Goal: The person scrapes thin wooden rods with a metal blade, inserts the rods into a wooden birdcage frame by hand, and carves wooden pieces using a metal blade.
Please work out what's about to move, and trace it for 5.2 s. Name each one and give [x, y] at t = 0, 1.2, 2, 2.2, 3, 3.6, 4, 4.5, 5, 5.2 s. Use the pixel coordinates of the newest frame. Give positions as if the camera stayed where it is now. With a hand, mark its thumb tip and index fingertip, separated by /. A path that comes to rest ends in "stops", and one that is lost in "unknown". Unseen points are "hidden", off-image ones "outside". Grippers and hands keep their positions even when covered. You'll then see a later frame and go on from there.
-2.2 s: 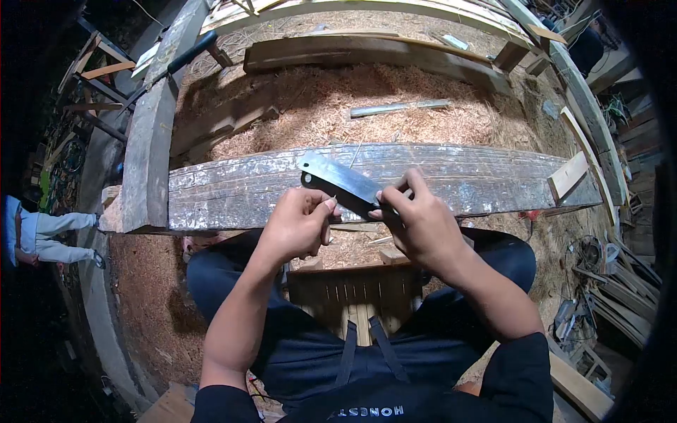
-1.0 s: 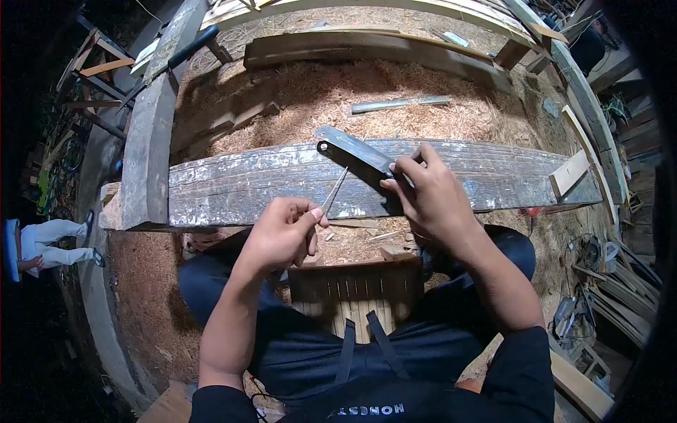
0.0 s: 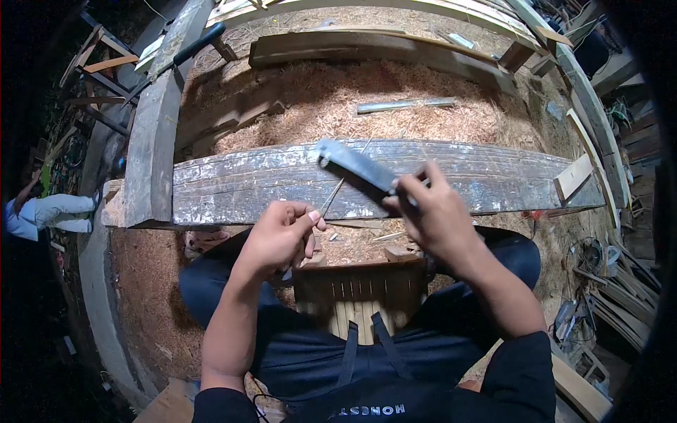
metal cleaver with dark handle: [391, 184] [468, 121] [485, 121] [494, 115] [493, 114] [493, 111] [499, 115] [425, 125] [398, 178] [402, 175]
thin wooden rod: [347, 174] [376, 154] [393, 136] [384, 125] [377, 114] [375, 111] [386, 126] [373, 136] [377, 143] [374, 144]
left hand: [319, 211]/[321, 228] [333, 190]/[336, 199] [325, 160]/[321, 167] [305, 142]/[304, 146] [280, 124]/[285, 110] [269, 123]/[270, 122] [306, 152]/[305, 147] [342, 180]/[344, 189] [352, 182]/[353, 187] [352, 182]/[352, 188]
right hand: [390, 203]/[401, 191] [448, 116]/[448, 133] [458, 111]/[456, 115] [467, 109]/[466, 110] [467, 109]/[466, 107] [468, 108]/[464, 106] [472, 106]/[469, 104] [431, 138]/[434, 149] [404, 192]/[408, 181] [409, 188]/[413, 177]

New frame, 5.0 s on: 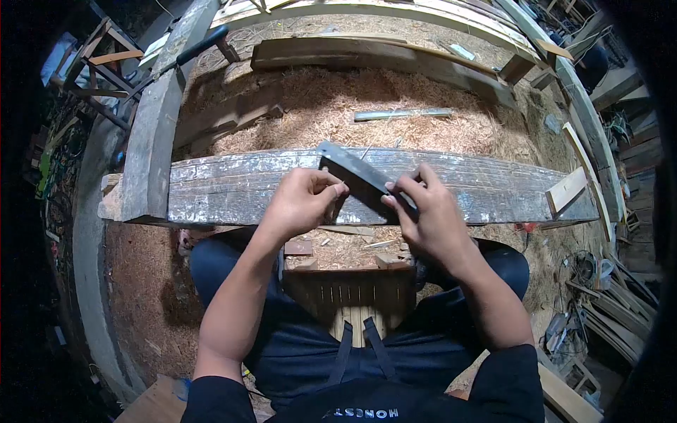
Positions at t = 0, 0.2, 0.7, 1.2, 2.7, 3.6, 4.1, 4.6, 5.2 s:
metal cleaver with dark handle: [386, 186] [389, 183] [394, 181] [393, 188] [395, 194] [390, 198] [402, 188] [402, 188] [394, 178]
thin wooden rod: [367, 151] [364, 152] [365, 154] [365, 155] [361, 160] [359, 160] [358, 161] [357, 163] [358, 168]
left hand: [342, 189]/[342, 194] [341, 188]/[342, 195] [342, 192]/[343, 203] [340, 192]/[344, 201] [330, 198]/[335, 207] [332, 199]/[329, 207] [333, 196]/[333, 211] [329, 201]/[330, 214] [336, 203]/[335, 217]
right hand: [390, 200]/[396, 189] [396, 197]/[400, 186] [398, 197]/[407, 189] [395, 203]/[403, 195] [403, 207]/[411, 201] [393, 217]/[399, 207] [403, 208]/[408, 198] [405, 205]/[412, 197] [399, 196]/[405, 187]

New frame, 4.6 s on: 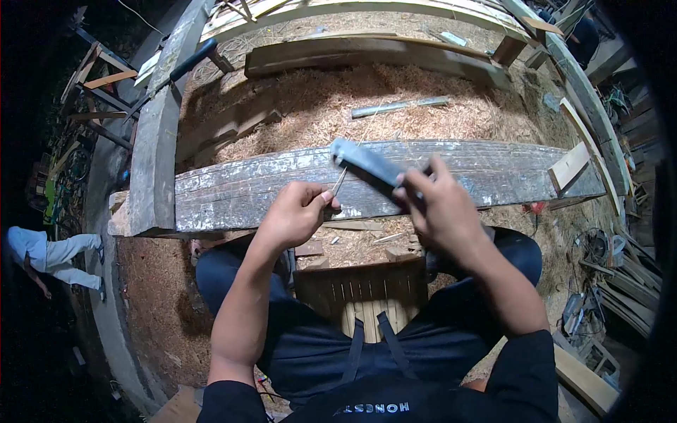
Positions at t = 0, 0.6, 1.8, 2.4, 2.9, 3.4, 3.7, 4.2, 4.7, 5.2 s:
metal cleaver with dark handle: [398, 178] [389, 169] [382, 165] [375, 171] [393, 155] [440, 116] [441, 123] [459, 116] [444, 122] [437, 128]
thin wooden rod: [352, 158] [354, 162] [346, 168] [339, 176] [335, 181] [347, 163] [356, 163] [361, 141] [335, 130] [316, 134]
left hand: [329, 197]/[331, 210] [335, 199]/[335, 213] [321, 209]/[324, 223] [314, 216]/[318, 232] [302, 227]/[307, 243] [285, 208]/[286, 212] [295, 198]/[297, 197] [295, 165]/[296, 170] [258, 127]/[268, 123] [242, 132]/[243, 117]
right hand: [402, 194]/[409, 185] [395, 186]/[401, 176] [383, 181]/[394, 172] [380, 189]/[389, 178] [393, 170]/[404, 163] [420, 123]/[426, 132] [421, 128]/[429, 142] [434, 121]/[438, 130] [420, 132]/[421, 130] [413, 147]/[414, 135]

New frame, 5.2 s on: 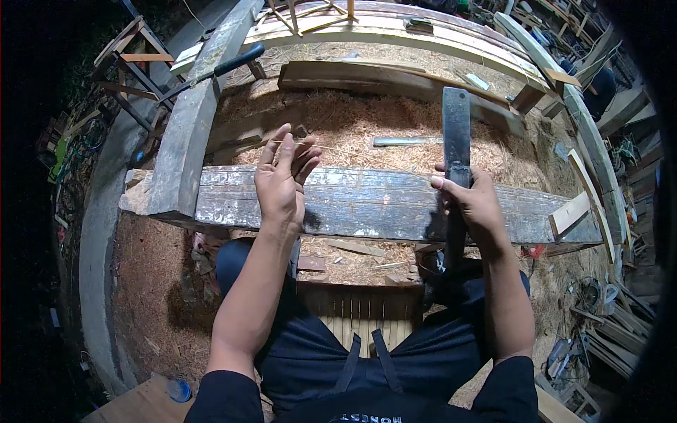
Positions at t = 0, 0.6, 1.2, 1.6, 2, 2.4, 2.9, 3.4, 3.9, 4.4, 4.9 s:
metal cleaver with dark handle: [457, 167] [458, 167] [445, 170] [389, 201] [386, 206] [390, 200] [387, 204] [388, 201] [391, 197] [387, 203] [386, 206]
thin wooden rod: [354, 155] [360, 160] [307, 227] [333, 254] [340, 259] [342, 262] [341, 265] [340, 263] [342, 262] [340, 265] [340, 268]
left hand: [288, 140]/[289, 126] [275, 142]/[279, 131] [306, 153]/[309, 139] [352, 182]/[359, 176] [361, 192]/[372, 200] [373, 202]/[381, 200] [364, 202]/[372, 197] [368, 202]/[376, 205] [375, 203]/[382, 204] [378, 210]/[386, 211] [374, 204]/[381, 194]
right hand: [435, 181]/[437, 171] [440, 174]/[437, 168] [445, 162]/[429, 171] [396, 217]/[404, 198] [392, 227]/[399, 207] [394, 222]/[404, 203] [390, 225]/[398, 207] [391, 223]/[401, 206] [392, 223]/[402, 205] [395, 219]/[403, 203] [389, 224]/[400, 208]

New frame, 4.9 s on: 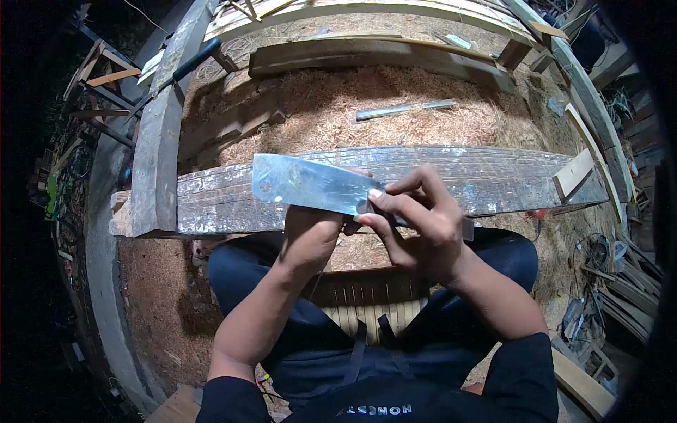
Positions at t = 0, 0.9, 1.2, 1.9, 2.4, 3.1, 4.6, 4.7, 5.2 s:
metal cleaver with dark handle: [363, 195] [373, 180] [366, 190] [369, 188] [366, 191] [367, 189] [376, 180] [369, 192] [422, 161]
left hand: [352, 192]/[359, 179] [355, 198]/[365, 199] [353, 199]/[364, 199] [357, 192]/[368, 195] [353, 196]/[359, 192] [349, 195]/[362, 199] [361, 195]/[371, 199] [362, 196]/[372, 192] [370, 189]/[381, 188]
right hand: [369, 214]/[380, 194] [377, 203]/[389, 184] [373, 212]/[383, 192] [374, 210]/[384, 189] [377, 212]/[383, 190] [374, 211]/[381, 192] [380, 202]/[391, 184] [375, 212]/[385, 197] [394, 169]/[395, 183]

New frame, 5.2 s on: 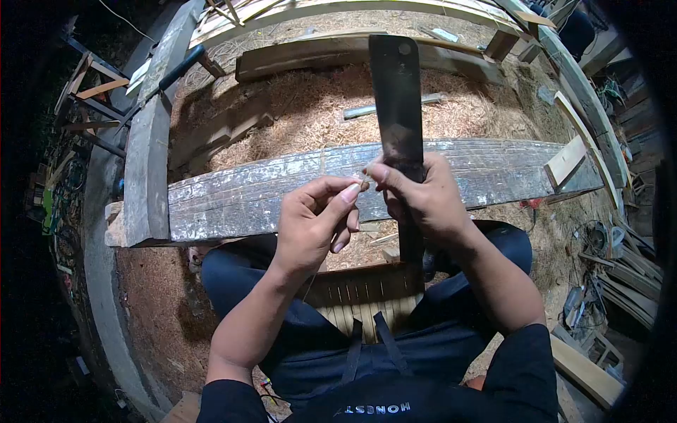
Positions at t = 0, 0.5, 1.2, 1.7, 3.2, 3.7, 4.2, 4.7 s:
metal cleaver with dark handle: [404, 157] [442, 117] [396, 178] stops
thin wooden rod: [319, 264] [303, 256] [259, 162] [280, 157] outside outside [472, 9] outside
wooden birdcage frame: [235, 7] [235, 7] [235, 7] [235, 7] outside outside [293, 0] [293, 3]
left hand: [352, 188]/[364, 186] [323, 167]/[339, 157] [194, 160]/[200, 159] [172, 153]/[180, 150] outside outside [179, 131]/[201, 100] [195, 176]/[200, 139]
right hand: [375, 166]/[377, 180] [426, 120]/[427, 139] [385, 198]/[386, 155] [370, 205]/[355, 170] outside/[325, 1] outside [492, 45]/[481, 56] [492, 40]/[477, 59]

